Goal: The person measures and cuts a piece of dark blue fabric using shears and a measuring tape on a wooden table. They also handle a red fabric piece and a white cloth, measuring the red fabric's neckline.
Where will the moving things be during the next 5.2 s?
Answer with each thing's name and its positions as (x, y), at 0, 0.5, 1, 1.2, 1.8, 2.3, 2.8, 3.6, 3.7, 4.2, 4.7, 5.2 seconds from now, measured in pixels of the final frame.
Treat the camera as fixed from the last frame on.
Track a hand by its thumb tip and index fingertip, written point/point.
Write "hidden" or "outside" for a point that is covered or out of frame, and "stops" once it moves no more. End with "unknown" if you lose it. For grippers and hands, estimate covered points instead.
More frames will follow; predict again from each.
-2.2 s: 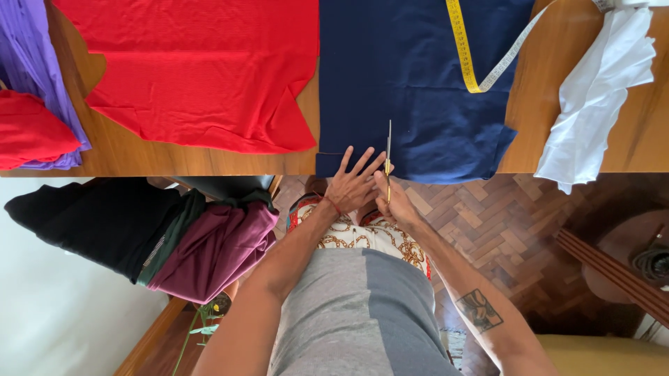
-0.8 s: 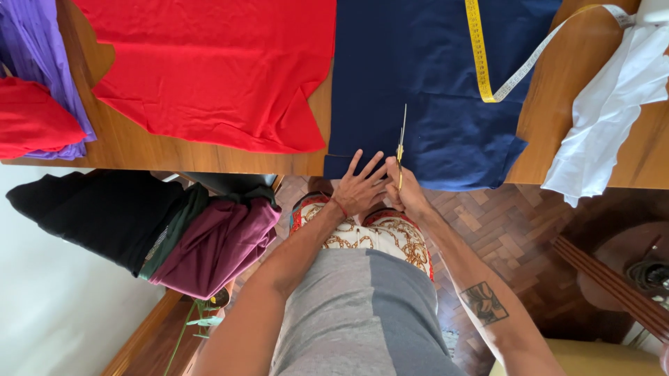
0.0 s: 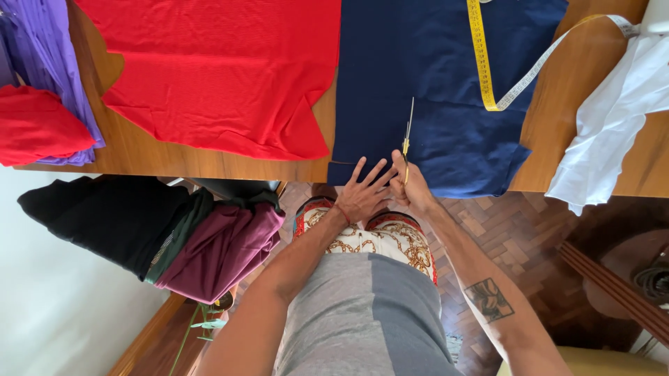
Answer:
gold-handled shears: (407, 143) (407, 136) (409, 131) (410, 124) (409, 117) (410, 114) (422, 168) (433, 46) (442, 13) outside outside (456, 1)
large dark blue fabric: (441, 99) (441, 99) (441, 99) (441, 99) (441, 99) (441, 99) (442, 88) (457, 76) (460, 83) stops
left hand: (395, 200)/(403, 179) (394, 199)/(404, 179) (395, 200)/(405, 180) (394, 200)/(406, 181) (395, 200)/(407, 179) (396, 197)/(408, 178) (371, 162)/(372, 157) (378, 72)/(384, 32) (365, 46)/(374, 7) outside outside (394, 27)/(394, 12)
right hand: (395, 152)/(391, 175) (395, 145)/(398, 169) (393, 141)/(397, 159) (400, 131)/(401, 156) (393, 125)/(396, 144) (399, 120)/(398, 143) (404, 177)/(401, 192) (395, 77)/(426, 65) (400, 48)/(433, 35) (410, 3)/outside (410, 1)/outside (435, 17)/(430, 37)

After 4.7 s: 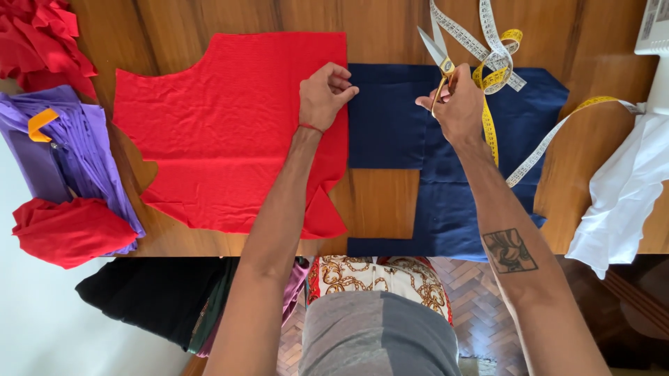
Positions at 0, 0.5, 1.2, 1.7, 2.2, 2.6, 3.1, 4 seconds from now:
gold-handled shears: (446, 67) (458, 109) (419, 211) (419, 201) (421, 197) (420, 192) (421, 188) (423, 179)
left hand: (359, 89)/(350, 79) (401, 127)/(400, 115) (412, 154)/(415, 117) (411, 153)/(416, 118) (413, 156)/(417, 118) stops
right hand: (414, 100)/(446, 87) (439, 127)/(435, 136) (415, 223)/(401, 230) (411, 212)/(399, 217) (417, 207)/(406, 218) (410, 204)/(406, 218) (414, 198)/(410, 213) (413, 188)/(414, 208)

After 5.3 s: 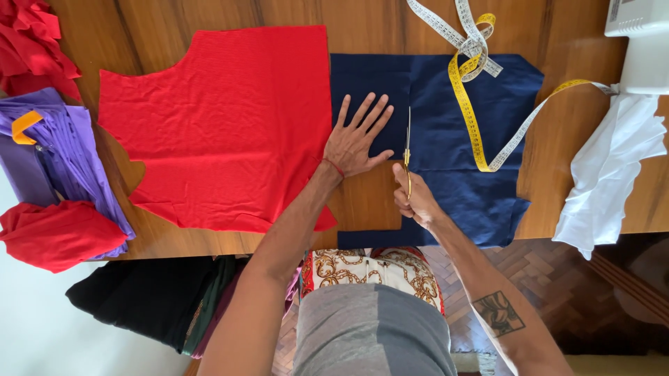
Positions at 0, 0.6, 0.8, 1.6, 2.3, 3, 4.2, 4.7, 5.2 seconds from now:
gold-handled shears: (407, 156) (406, 150) (407, 143) (408, 126) (411, 110) (411, 99) (440, 130) (450, 157) (453, 171)
small dark blue fabric rectangle: hidden hidden hidden hidden hidden hidden (375, 115) (372, 114) (375, 142)
left hand: (394, 150)/(395, 108) (394, 151)/(393, 106) (395, 151)/(392, 106) (394, 151)/(391, 105) (395, 151)/(392, 106) (395, 151)/(391, 105) (374, 96)/(378, 69) (372, 94)/(369, 87) (417, 220)/(430, 213)
right hand: (396, 163)/(397, 183) (395, 159)/(397, 178) (398, 150)/(399, 170) (398, 134)/(396, 153) (398, 118)/(400, 142) (402, 107)/(402, 130) (422, 156)/(436, 148) (448, 183)/(462, 173) (403, 209)/(409, 185)

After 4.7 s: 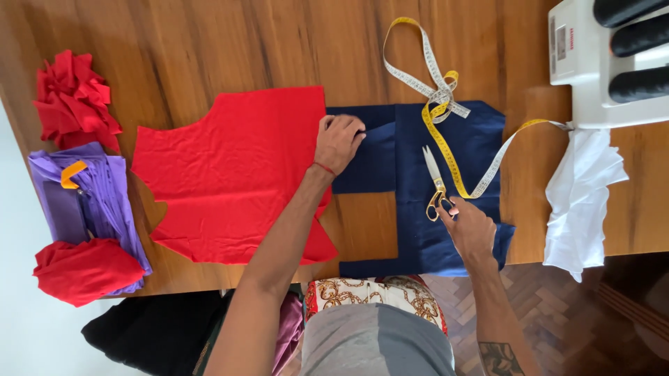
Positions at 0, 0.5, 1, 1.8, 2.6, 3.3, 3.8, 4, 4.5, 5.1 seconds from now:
gold-handled shears: (438, 186) (435, 193) (435, 193) (435, 193) (432, 198) (427, 255) (456, 274) (461, 328) outside (167, 360)
large dark blue fabric: (452, 186) (452, 186) (452, 186) (452, 186) (454, 188) (438, 189) (420, 210) (422, 239) (348, 328) (113, 315)
small dark blue fabric rectangle: (366, 151) (365, 166) (429, 245) (332, 212) (331, 166) stops
left hand: (365, 135)/(362, 130) (404, 233)/(416, 227) (395, 268)/(391, 258) (341, 229)/(322, 200) (365, 280)/(382, 268) (373, 234)/(370, 213) (358, 234)/(349, 212) (351, 265)/(336, 246) outside/(311, 303) (88, 358)/(72, 344)
right hand: (438, 209)/(451, 201) (396, 230)/(398, 207) (460, 248)/(451, 236) (375, 328)/(365, 312) (429, 197)/(446, 185) (428, 237)/(439, 230) (447, 249)/(454, 247) (449, 276)/(449, 270) (326, 361)/(305, 352) (215, 292)/(213, 292)

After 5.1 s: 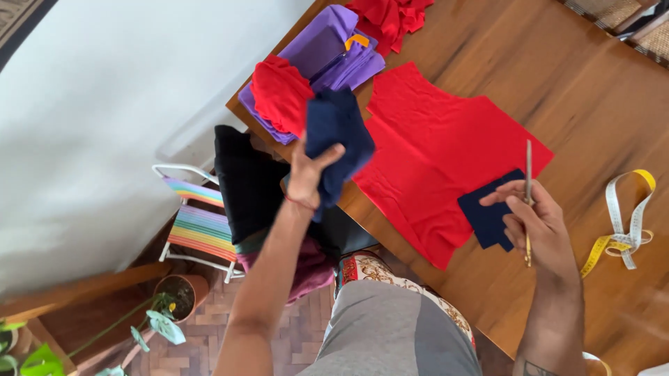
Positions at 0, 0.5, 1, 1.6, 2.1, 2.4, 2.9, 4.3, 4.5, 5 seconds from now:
gold-handled shears: (528, 201) (567, 211) (562, 261) outside outside outside outside outside stops
large dark blue fabric: (337, 141) (286, 96) stops
small dark blue fabric rectangle: (491, 211) (491, 211) (491, 211) (491, 211) (506, 196) (505, 191) (507, 162) (606, 128) stops
left hand: (344, 148)/(329, 129) (260, 89)/(246, 83) (304, 97)/(286, 71) (426, 178)/(425, 169) (507, 248)/(524, 233) (522, 225)/(526, 221) (529, 146)/(534, 146) outside outside outside
right hand: (510, 196)/(501, 195) (549, 209)/(542, 205) (548, 257)/(561, 245) outside outside outside outside outside outside outside

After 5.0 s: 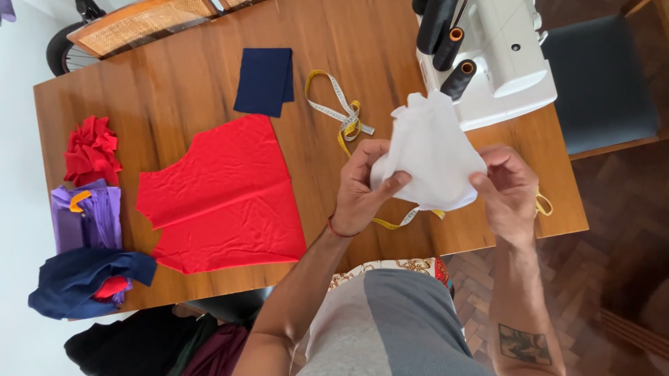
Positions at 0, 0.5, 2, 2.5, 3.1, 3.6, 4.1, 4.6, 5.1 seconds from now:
larger white cloth scrap: (431, 155) (410, 173) hidden hidden (448, 171) (432, 182) stops
smaller white cloth scrap: hidden hidden (346, 166) (326, 171) (274, 194) (342, 211) (319, 176) (308, 233) (396, 190)
left hand: (405, 177)/(393, 146) (338, 192)/(348, 168) (345, 144)/(343, 113) (322, 149)/(303, 104) (273, 178)/(262, 146) (314, 224)/(305, 172) (260, 240)/(262, 230) (258, 259)/(263, 256) (352, 234)/(358, 234)
right hand: (470, 173)/(479, 173) (449, 208)/(494, 186) unknown

